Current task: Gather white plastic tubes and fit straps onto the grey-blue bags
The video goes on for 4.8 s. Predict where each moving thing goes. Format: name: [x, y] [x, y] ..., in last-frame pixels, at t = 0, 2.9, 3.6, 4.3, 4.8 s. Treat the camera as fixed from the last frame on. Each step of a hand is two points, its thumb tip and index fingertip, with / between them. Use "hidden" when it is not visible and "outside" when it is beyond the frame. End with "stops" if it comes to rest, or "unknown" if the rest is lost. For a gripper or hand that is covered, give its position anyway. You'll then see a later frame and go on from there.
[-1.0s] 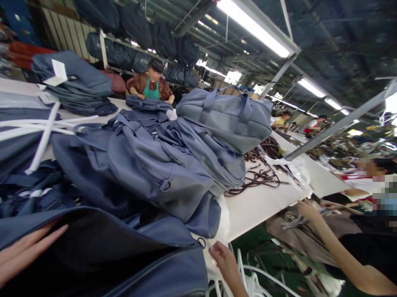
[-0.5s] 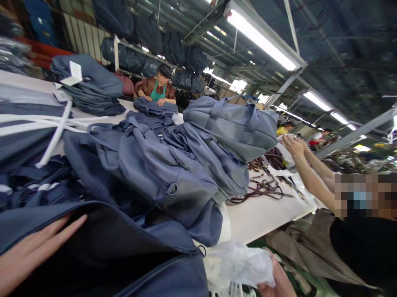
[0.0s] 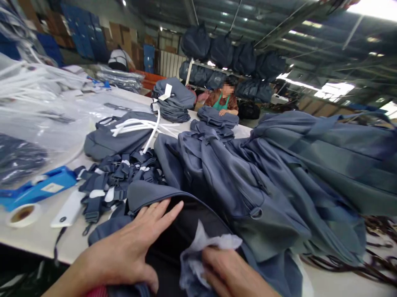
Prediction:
grey-blue zippered bag: [177, 241] hidden [112, 227] stops
grey-blue shoulder strap: hidden [91, 142] [74, 187] [75, 198] [52, 206]
left hand: [155, 285]/[177, 207] [87, 133]/[104, 134] [28, 177]/[43, 186] [72, 201]/[88, 201] [59, 183]/[75, 205]
right hand: [202, 279]/[197, 275] [101, 152]/[107, 150] [98, 185]/[103, 188] [90, 175]/[90, 178] [67, 183]/[65, 190]

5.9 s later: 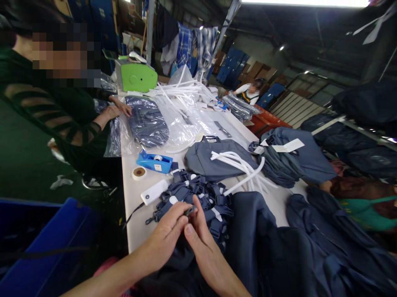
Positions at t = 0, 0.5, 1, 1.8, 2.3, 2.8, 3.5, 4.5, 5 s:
grey-blue zippered bag: [180, 277] [180, 277] [180, 277] [183, 285] [182, 282] [182, 289] outside outside outside
grey-blue shoulder strap: [187, 221] [202, 234] [198, 241] [190, 242] [194, 244] [204, 261] [205, 275] [201, 276] [205, 277]
left hand: [189, 215]/[197, 209] [202, 225]/[204, 201] [183, 237]/[188, 226] [165, 261]/[170, 270] [155, 277]/[167, 277] outside [198, 277]/[196, 288] [187, 284]/outside outside
right hand: [188, 222]/[192, 201] [205, 217]/[198, 204] [219, 219]/[212, 229] [198, 257]/[191, 259] [203, 256]/[198, 261] [209, 282]/[208, 280] [206, 295]/[198, 277] [209, 286]/outside [216, 266]/[218, 281]

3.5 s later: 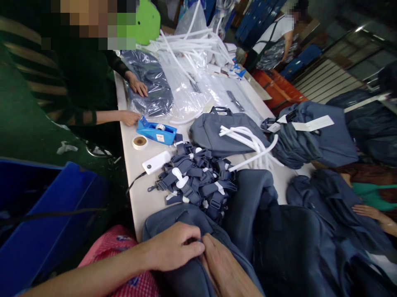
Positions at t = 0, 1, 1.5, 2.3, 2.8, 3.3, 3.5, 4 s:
grey-blue zippered bag: [194, 268] [198, 278] [199, 273] [205, 262] [204, 267] [203, 271] [205, 268] [206, 272]
grey-blue shoulder strap: [205, 243] [201, 243] [204, 243] [204, 229] [202, 222] [208, 231] [238, 218] [209, 217]
left hand: [199, 245]/[195, 254] [186, 248]/[184, 262] [186, 262]/[188, 272] [204, 245]/[197, 242] [206, 228]/[199, 243] [188, 261]/[186, 266] [185, 269]/[188, 251] [185, 256]/[184, 256]
right hand: [206, 260]/[198, 245] [208, 252]/[204, 261] [216, 236]/[218, 248] [213, 240]/[211, 243] [214, 241]/[202, 232] [221, 237]/[218, 245] [253, 218]/[254, 224] [208, 250]/[205, 253]

